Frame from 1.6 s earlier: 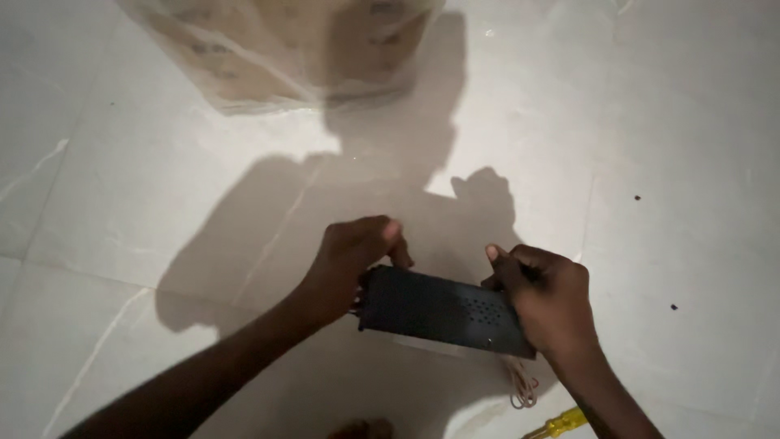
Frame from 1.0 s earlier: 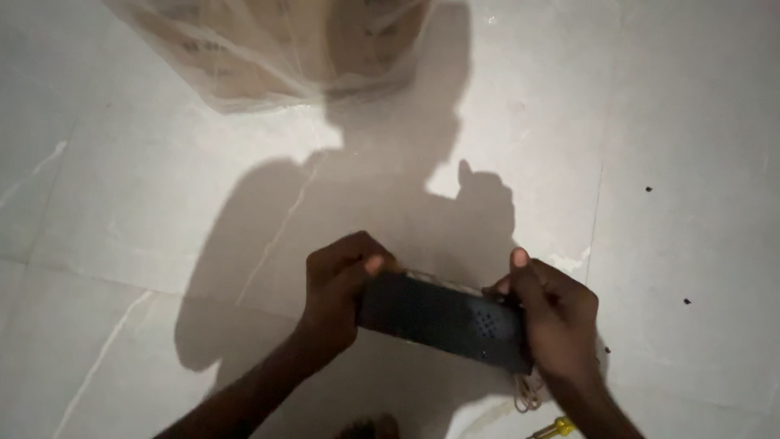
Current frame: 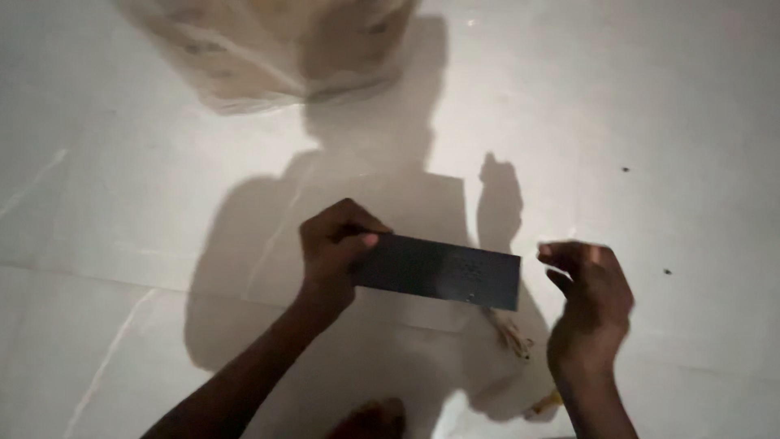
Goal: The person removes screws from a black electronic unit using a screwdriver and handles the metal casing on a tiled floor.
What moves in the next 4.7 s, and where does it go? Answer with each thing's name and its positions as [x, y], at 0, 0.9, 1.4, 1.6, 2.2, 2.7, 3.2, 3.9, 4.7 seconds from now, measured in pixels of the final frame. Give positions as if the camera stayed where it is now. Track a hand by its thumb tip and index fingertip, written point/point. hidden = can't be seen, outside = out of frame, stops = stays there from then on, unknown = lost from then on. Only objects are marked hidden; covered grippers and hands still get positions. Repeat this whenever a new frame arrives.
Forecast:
black electronic unit with wires: [436, 272] [452, 277] stops
yellow screwdriver: [548, 402] [548, 402] [548, 402] [548, 402] [548, 402] [548, 402] [548, 402] [548, 402] [594, 359]
left hand: [374, 238]/[377, 234] [378, 248]/[382, 247] [384, 244]/[387, 244] [387, 243]/[388, 244] [381, 247]/[387, 247] [384, 248]/[388, 247] [382, 249]/[389, 247] [381, 247]/[387, 247] [392, 244]/[394, 244]
right hand: [598, 255]/[563, 252] [616, 338]/[622, 332] [441, 297]/[444, 284] [415, 292]/[413, 282] [411, 303]/[410, 285] [415, 309]/[408, 289] [411, 304]/[412, 288] [411, 308]/[420, 293] [551, 344]/[561, 334]

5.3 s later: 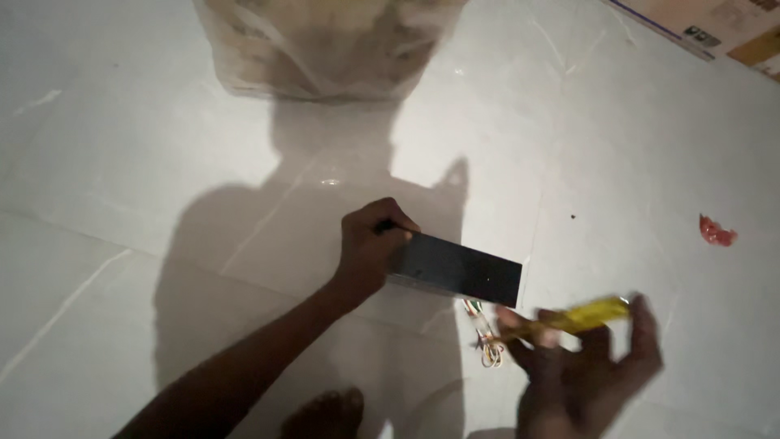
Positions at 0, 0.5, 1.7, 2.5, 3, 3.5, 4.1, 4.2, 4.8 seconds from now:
black electronic unit with wires: [453, 270] [447, 259] [446, 255] [446, 256] [440, 255] [436, 262] [438, 264] [440, 264] [441, 258]
yellow screwdriver: [573, 320] [480, 276] [458, 270] [456, 262] [451, 270] [462, 279] [463, 280] [463, 283] hidden
left hand: [402, 236]/[406, 232] [401, 231]/[404, 229] [400, 229]/[405, 230] [407, 231]/[409, 229] [439, 283]/[418, 214] [457, 287]/[421, 238] [456, 294]/[431, 236] [456, 295]/[431, 239] [456, 288]/[424, 236]
right hand: [545, 336]/[627, 323] [474, 280]/[536, 275] [458, 269]/[492, 258] [463, 271]/[479, 255] [519, 311]/[481, 277] [485, 291]/[472, 286] [481, 282]/[511, 289] [473, 292]/[502, 283] [473, 282]/[503, 281]

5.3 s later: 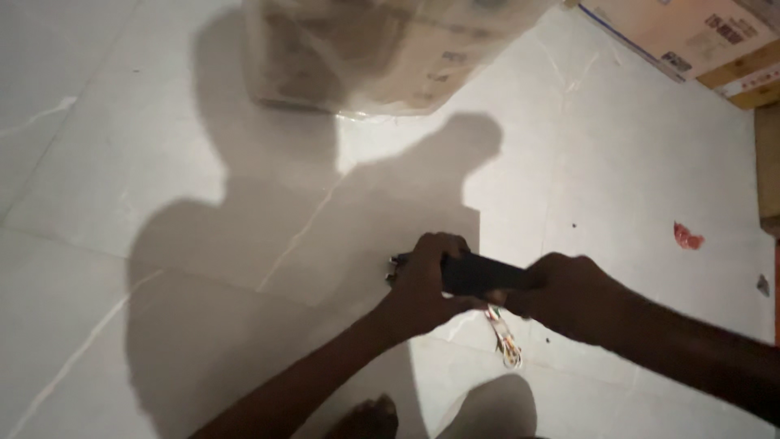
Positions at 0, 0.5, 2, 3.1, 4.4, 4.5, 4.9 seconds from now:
black electronic unit with wires: [470, 276] [469, 275] [469, 270] [474, 273] [502, 285] stops
yellow screwdriver: hidden hidden hidden hidden [595, 377] [592, 369] [589, 356]
left hand: [485, 310]/[457, 252] [485, 304]/[457, 253] [481, 301]/[456, 250] [476, 304]/[457, 254] [433, 339]/[437, 301] [398, 377]/[404, 340] [367, 434]/[366, 406]
right hand: [502, 303]/[536, 314] [500, 296]/[525, 311] [534, 307]/[517, 292] [531, 306]/[511, 290] [552, 369]/[555, 390] [542, 365]/[548, 382] [541, 350]/[557, 348]

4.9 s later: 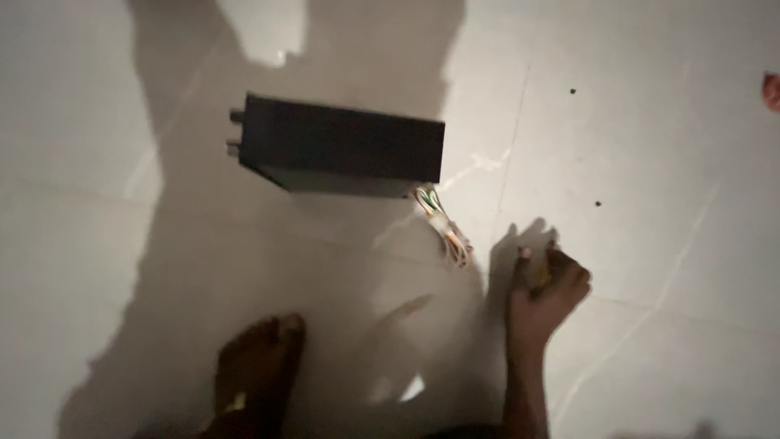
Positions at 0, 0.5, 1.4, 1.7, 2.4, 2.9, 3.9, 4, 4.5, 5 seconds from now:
black electronic unit with wires: [341, 145] [341, 145] [341, 145] [341, 145] [341, 145] [323, 115] [327, 121] [331, 122] stops
yellow screwdriver: [545, 271] [545, 271] [545, 271] [545, 271] [545, 271] [545, 271] [545, 282] [545, 283] [591, 218] [482, 108]
left hand: [281, 359]/[286, 328] [278, 362]/[281, 339] [284, 351]/[287, 328] [282, 349]/[285, 323] [292, 323]/[291, 285] [339, 202]/[388, 99] [373, 179]/[381, 156] [373, 180]/[378, 157] [367, 191]/[397, 140] [364, 181]/[406, 150]
right hand: [523, 255]/[550, 252] [498, 232]/[516, 231] [496, 250]/[506, 245] [493, 248]/[503, 242] [428, 183]/[450, 166] [395, 190]/[407, 168] [537, 292]/[545, 300] [532, 287]/[542, 295] [652, 186]/[620, 164] [517, 122]/[575, 105]

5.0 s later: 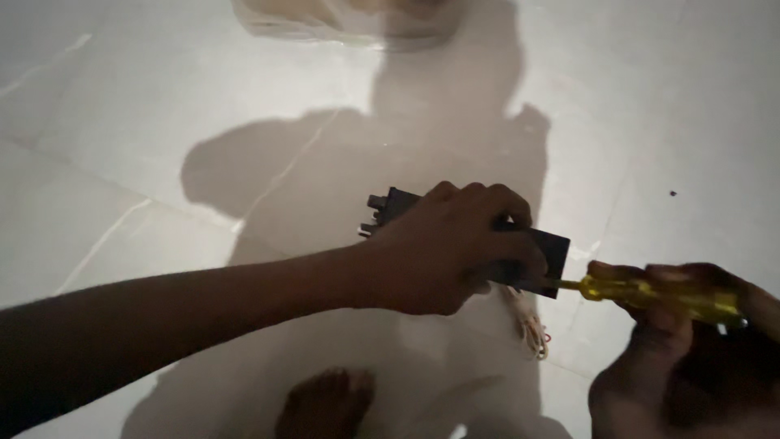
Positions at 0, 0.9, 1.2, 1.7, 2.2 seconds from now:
yellow screwdriver: [640, 294] [589, 302] [634, 325] [627, 319] [614, 323]
left hand: [488, 294]/[531, 277] [496, 295]/[519, 291] [501, 293]/[521, 289] [497, 294]/[517, 287] [500, 287]/[516, 280]
right hand: [650, 286]/[702, 282] [597, 339]/[645, 319] [717, 346]/[678, 295] [636, 317]/[634, 301] [665, 342]/[682, 324]

